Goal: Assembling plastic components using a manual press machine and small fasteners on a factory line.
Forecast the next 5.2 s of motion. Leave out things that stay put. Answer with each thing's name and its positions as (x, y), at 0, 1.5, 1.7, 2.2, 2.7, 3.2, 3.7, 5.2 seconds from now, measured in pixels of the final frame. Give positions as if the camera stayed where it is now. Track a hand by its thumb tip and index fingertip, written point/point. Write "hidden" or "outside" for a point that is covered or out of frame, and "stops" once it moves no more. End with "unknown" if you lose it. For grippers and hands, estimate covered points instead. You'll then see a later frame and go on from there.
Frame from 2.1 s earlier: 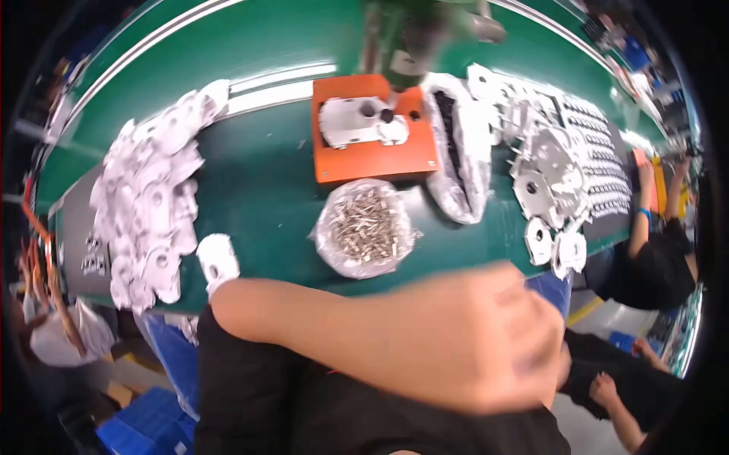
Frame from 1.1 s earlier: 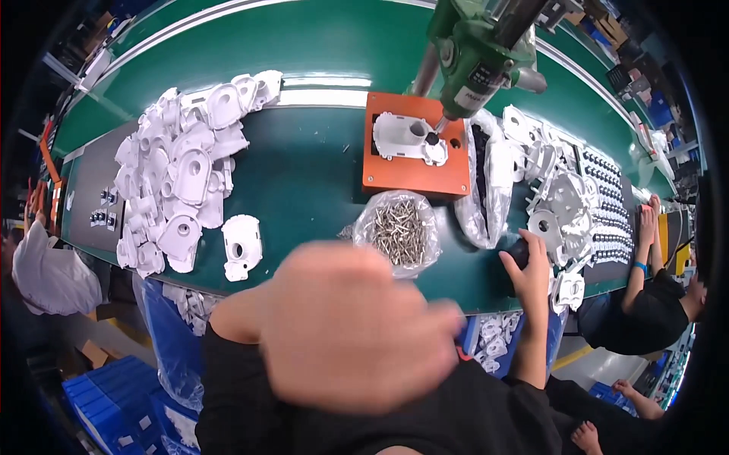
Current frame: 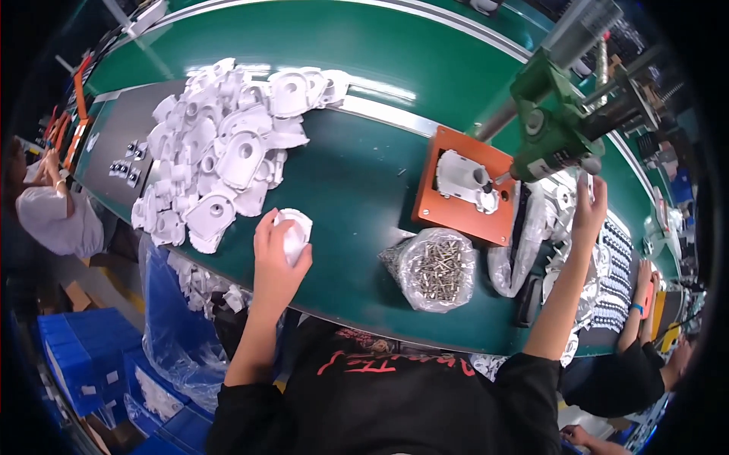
white plastic housing with tube: (292, 233) (358, 177) stops
left hand: (304, 249)/(289, 220) (381, 147)/(382, 131) (466, 195)/(465, 179) (459, 202)/(467, 187) (460, 202)/(468, 187) (458, 205)/(470, 195) stops
right hand: (584, 178)/(589, 173) (516, 192)/(518, 184) (523, 194)/(526, 184) (475, 260)/(478, 248) (461, 262)/(462, 255) (500, 185)/(498, 179) (498, 184)/(493, 179) (491, 187)/(489, 177)

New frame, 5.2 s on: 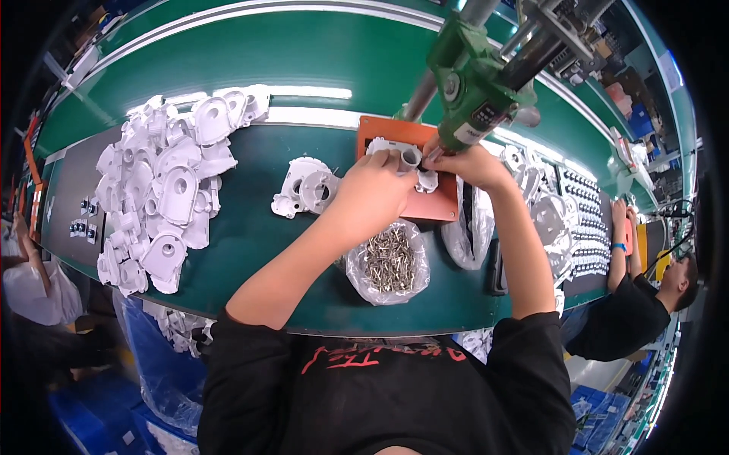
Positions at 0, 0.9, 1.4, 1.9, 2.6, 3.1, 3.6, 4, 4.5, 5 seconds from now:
white plastic housing assembly: (401, 164) (377, 162) (410, 162) (422, 161) (427, 165) (393, 136) (356, 152) (320, 106) (381, 57) (381, 57)
white plastic cover plate with posts: (320, 191) (320, 191) (320, 191) (320, 191) (320, 191) (320, 191) (320, 191) (320, 191) (326, 203) (365, 146)
white plastic cover plate with posts: hidden hidden hidden hidden hidden hidden (521, 187) (528, 174) (541, 139) (501, 191)
metal press lever with red knob: hidden (504, 16) (533, 31) (584, 65) (645, 161) (524, 5) stops
left hand: (400, 191)/(406, 178) (385, 195)/(390, 180) (405, 185)/(414, 170) (388, 183)/(400, 159) (389, 170)/(399, 142) (354, 115)/(346, 107) (363, 136)/(348, 121) (324, 95)/(294, 90) (327, 194)/(316, 175) (354, 122)/(362, 92)
right hand: (427, 164)/(424, 154) (541, 42)/(521, 37) outside unknown

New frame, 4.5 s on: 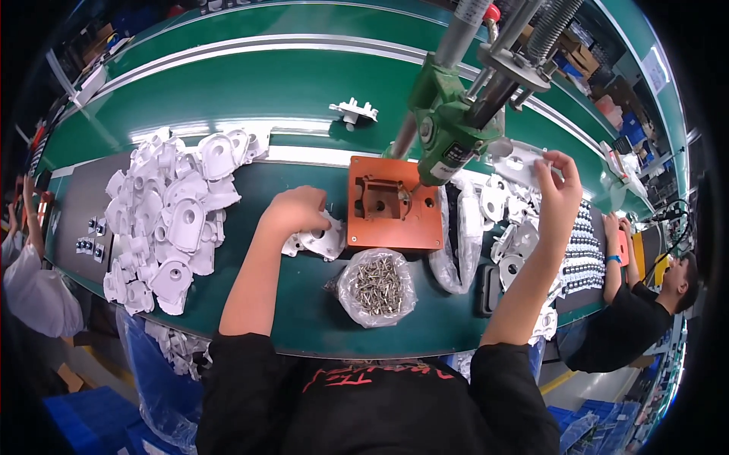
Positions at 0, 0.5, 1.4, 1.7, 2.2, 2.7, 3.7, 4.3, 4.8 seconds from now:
white plastic housing with tube: (294, 241) (294, 241) (294, 241) (294, 241) (289, 233) (302, 243) (374, 188) (324, 173) (386, 198)
white plastic cover plate with posts: (322, 235) (349, 188) (377, 197) (332, 217) (324, 235) stops
white plastic cover plate with posts: (519, 166) (474, 219) (436, 214) (482, 207) (479, 222) (454, 236) (380, 211) (326, 185) (386, 210)
left hand: (323, 227)/(313, 210) (342, 166)/(350, 138) (354, 177)/(351, 148) (337, 184)/(317, 159) (285, 239)/(294, 219) (308, 261)/(313, 231) (372, 182)/(378, 154) (324, 192)/(312, 176) (374, 211)/(375, 201)
right hand: (539, 160)/(544, 153) (494, 214)/(502, 183) (482, 253)/(460, 192) (533, 238)/(508, 171) (528, 277)/(482, 153) (469, 304)/(457, 173) (349, 267)/(384, 182) (415, 284)/(429, 202) (476, 242)/(476, 233)

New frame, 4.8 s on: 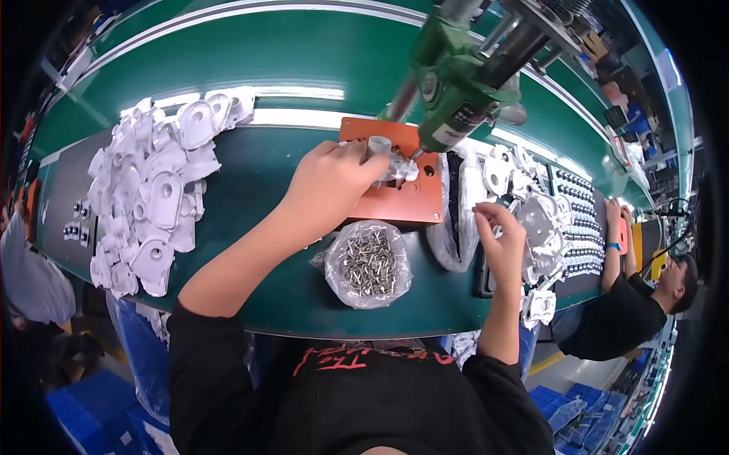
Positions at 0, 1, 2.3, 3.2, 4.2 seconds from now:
white plastic housing with tube: (382, 162) (387, 162) (371, 170) stops
left hand: (368, 176)/(369, 166) (377, 181)/(384, 171) (389, 210)/(385, 166) stops
right hand: (480, 215)/(481, 206) (469, 192)/(469, 187) (416, 200)/(413, 181) (385, 267)/(384, 259) (422, 154)/(422, 155)

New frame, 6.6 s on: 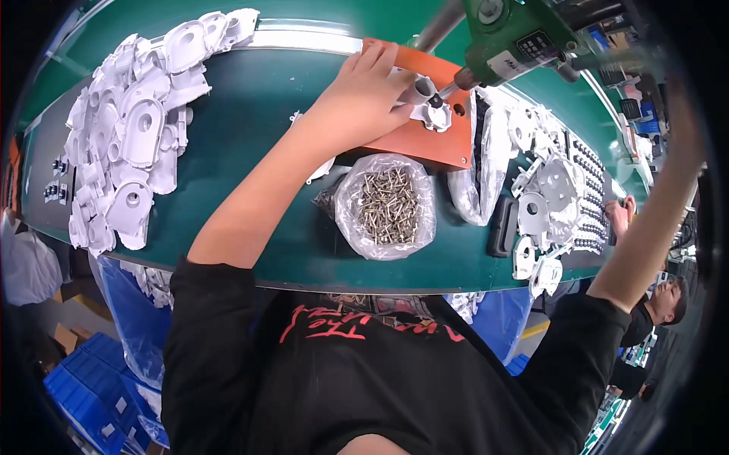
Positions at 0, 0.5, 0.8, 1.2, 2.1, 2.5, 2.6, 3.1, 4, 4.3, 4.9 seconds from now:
white plastic housing with tube: (417, 98) outside hidden hidden hidden hidden hidden hidden hidden hidden hidden
white plastic cover plate with posts: (319, 166) (319, 166) (319, 166) (307, 145) (334, 57) (373, 81) (382, 99) (414, 98) (381, 170) (407, 178) (445, 207)
white plastic cover plate with posts: hidden hidden hidden hidden (465, 122) (420, 82) (416, 97) (449, 105) (537, 131) (567, 143) (597, 119)
left hand: (396, 93)/(402, 72) (335, 34)/(329, 18) (321, 114)/(296, 80) (320, 124)/(317, 112) (289, 2)/outside (370, 45)/(378, 31) (382, 56)/(389, 48) (450, 113)/(427, 34) (393, 120)/(403, 106) (419, 156)/(428, 146) (212, 44)/(193, 16)
right hand: (658, 77)/(641, 70) (500, 98)/(507, 83) (499, 118)/(499, 115) (512, 119)/(505, 111) (496, 104)/(485, 45) (460, 67)/(450, 31) (451, 71)/(442, 36) (490, 83)/(462, 41) (567, 202)/(510, 49) (595, 217)/(555, 50) (641, 224)/(620, 75)

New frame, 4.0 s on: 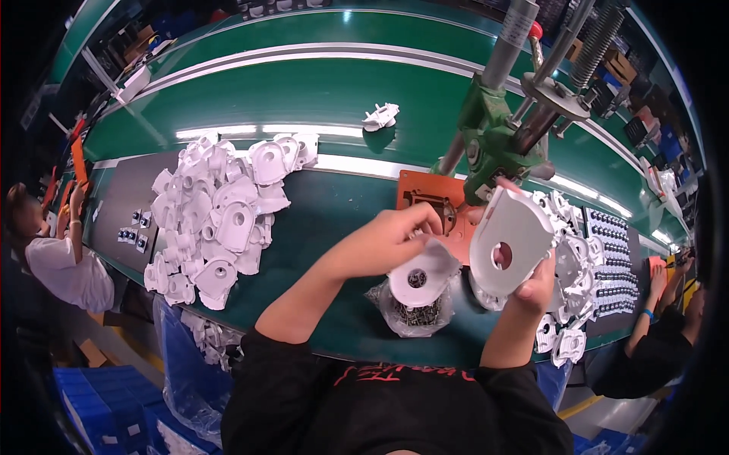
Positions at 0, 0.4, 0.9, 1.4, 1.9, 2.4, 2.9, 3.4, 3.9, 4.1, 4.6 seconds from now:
white plastic cover plate with posts: (421, 273) (445, 278) (474, 299) stops
white plastic cover plate with posts: (509, 243) (534, 245) (560, 219) (493, 259) (419, 254) (438, 226) (490, 213) (487, 236) (435, 238) (440, 241) hidden
white plastic housing with tube: hidden hidden hidden (276, 155) (289, 154) (372, 172) (481, 214) (480, 208) (439, 220) (443, 230) (442, 215)
left hand: (426, 241)/(434, 230) (449, 263)/(455, 254) (302, 169)/(285, 142) (278, 161)/(257, 134) (274, 157)/(271, 145) (356, 154)/(360, 151) (460, 273)/(451, 186) (480, 284)/(477, 216) (408, 254)/(425, 229) (424, 245)/(438, 235) (432, 233)/(436, 220)
right hand: (519, 289)/(500, 180) (547, 294)/(535, 168) (604, 288)/(587, 167) (571, 229)/(542, 227) (433, 282)/(423, 191) (445, 260)/(448, 188) (472, 270)/(496, 214) (476, 257)/(472, 210) (499, 249)/(497, 241) (498, 252)/(500, 247) (491, 246)/(492, 239)

